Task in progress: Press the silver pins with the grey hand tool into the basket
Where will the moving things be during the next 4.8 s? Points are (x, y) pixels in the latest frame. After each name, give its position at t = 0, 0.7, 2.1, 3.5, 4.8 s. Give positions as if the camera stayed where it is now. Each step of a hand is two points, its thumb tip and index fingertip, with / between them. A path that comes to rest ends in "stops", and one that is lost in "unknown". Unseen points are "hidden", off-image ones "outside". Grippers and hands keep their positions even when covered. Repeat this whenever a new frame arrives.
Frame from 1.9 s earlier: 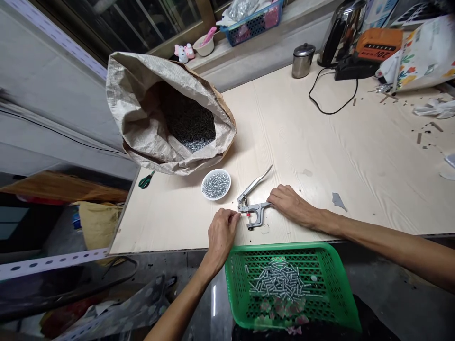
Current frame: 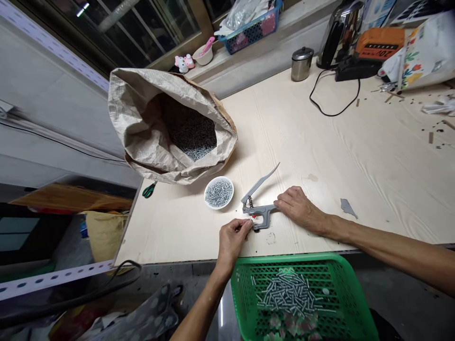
grey hand press pliers: (261, 207) (260, 209) (269, 209) (269, 196) (265, 203)
left hand: (253, 220)/(253, 226) (262, 224)/(253, 231) (272, 218)/(267, 202) (257, 225)/(259, 220) (252, 210)/(255, 209)
right hand: (279, 206)/(275, 209) (277, 204)/(279, 210) (282, 212)/(277, 199) (288, 196)/(286, 198) (283, 200)/(284, 206)

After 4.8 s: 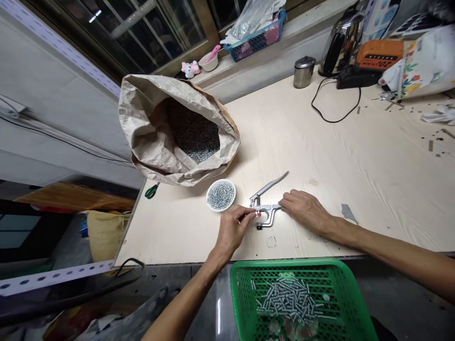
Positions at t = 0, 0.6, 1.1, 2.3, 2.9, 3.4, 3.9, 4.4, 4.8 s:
grey hand press pliers: (267, 207) (267, 209) (267, 211) (268, 211) (282, 208) (284, 211) (264, 218) (274, 199) (262, 208)
silver pin: (256, 211) (260, 221) (259, 224) (261, 227) hidden hidden (256, 229) hidden hidden
left hand: (254, 213)/(256, 213) (258, 223)/(260, 223) (262, 222)/(257, 231) (266, 227)/(252, 234) (288, 215)/(285, 195) (290, 211)/(286, 205) (254, 237)/(257, 234) (265, 242)/(265, 244) (217, 210)/(219, 210)
right hand: (284, 204)/(285, 210) (289, 205)/(287, 211) (288, 209)/(287, 215) (288, 213)/(276, 193) (295, 216)/(290, 200) (292, 209)/(288, 204) (282, 211)/(285, 219) (292, 197)/(291, 199) (279, 205)/(279, 208)

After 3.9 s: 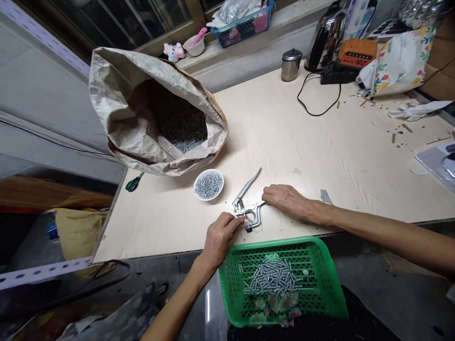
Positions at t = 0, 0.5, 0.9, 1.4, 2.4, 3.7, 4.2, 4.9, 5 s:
grey hand press pliers: (251, 206) (260, 188) (249, 197) (250, 198) stops
left hand: (241, 223)/(244, 220) (251, 228)/(251, 229) (205, 199)/(206, 199) (203, 188)/(206, 191) (244, 208)/(241, 213) (248, 209)/(241, 214) (250, 214)/(242, 217) (254, 232)/(261, 227) (250, 222)/(253, 221)
right hand: (267, 199)/(270, 206) (276, 185)/(276, 187) (264, 193)/(265, 196) (263, 193)/(265, 198) (268, 194)/(268, 202) (269, 195)/(268, 202) (263, 185)/(259, 182) (255, 168)/(256, 174) (253, 174)/(254, 175)

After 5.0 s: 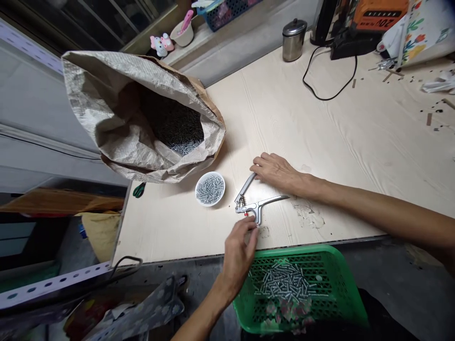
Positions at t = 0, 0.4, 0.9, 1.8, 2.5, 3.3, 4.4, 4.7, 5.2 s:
grey hand press pliers: (254, 204) (252, 204) (253, 205) (252, 206) (265, 200) (252, 212) (257, 185) stops
left hand: (254, 229)/(258, 226) (249, 218)/(246, 225) (254, 220)/(243, 225) (250, 218)/(244, 226) (270, 200)/(266, 202) (250, 231)/(254, 228) (271, 272)/(275, 261) (207, 191)/(209, 191) (209, 196)/(212, 198)
right hand: (256, 175)/(257, 175) (269, 200)/(270, 201) (271, 196)/(272, 204) (269, 203)/(263, 191) (272, 195)/(276, 198) (268, 203)/(272, 208) (276, 183)/(274, 185) stops

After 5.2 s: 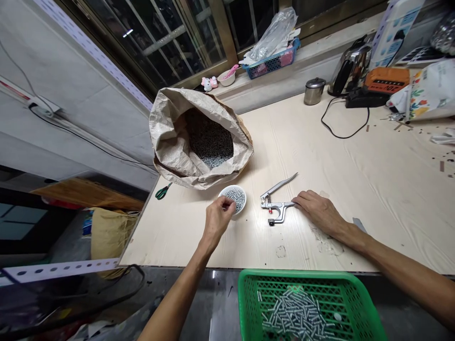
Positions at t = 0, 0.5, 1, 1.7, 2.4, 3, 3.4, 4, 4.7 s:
grey hand press pliers: (277, 204) (279, 205) (279, 204) (277, 207) (277, 209) (276, 211) (276, 211) (286, 211) (286, 212)
left hand: (234, 204)/(236, 207) (257, 226)/(259, 225) (253, 226)/(260, 228) (269, 217)/(269, 219) (271, 219)/(267, 228) (274, 222)/(265, 230) (277, 222)/(267, 229) (291, 215)/(289, 194) (289, 210)/(286, 196)
right hand: (297, 202)/(293, 205) (297, 201)/(295, 205) (299, 199)/(297, 206) (301, 203)/(298, 212) (300, 206)/(299, 215) (297, 210)/(297, 215) (297, 216)/(285, 190) (296, 216)/(292, 202) (298, 214)/(289, 200)

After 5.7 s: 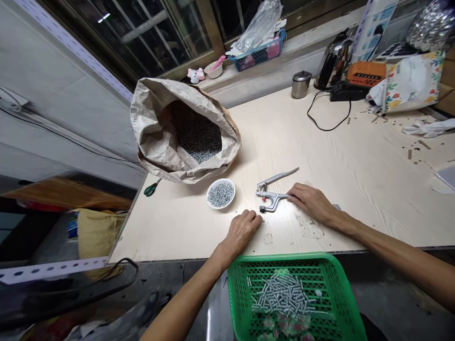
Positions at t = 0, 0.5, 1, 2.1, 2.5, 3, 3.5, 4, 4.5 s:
grey hand press pliers: (272, 194) (274, 195) (274, 196) (273, 194) (270, 204) (270, 205) stops
silver pin: hidden hidden hidden hidden (256, 209) (263, 216) (263, 217) (263, 218) (264, 222)
left hand: (257, 221)/(258, 223) (235, 215)/(237, 216) (224, 189)/(224, 191) (229, 192)/(227, 195) (260, 210)/(253, 208) (269, 214)/(263, 217) (269, 215)/(262, 222) (269, 219)/(258, 225) (269, 222)/(260, 226)
right hand: (290, 197)/(289, 199) (289, 198)/(289, 200) (288, 197)/(288, 200) (289, 196)/(289, 200) (288, 202)/(289, 208) stops

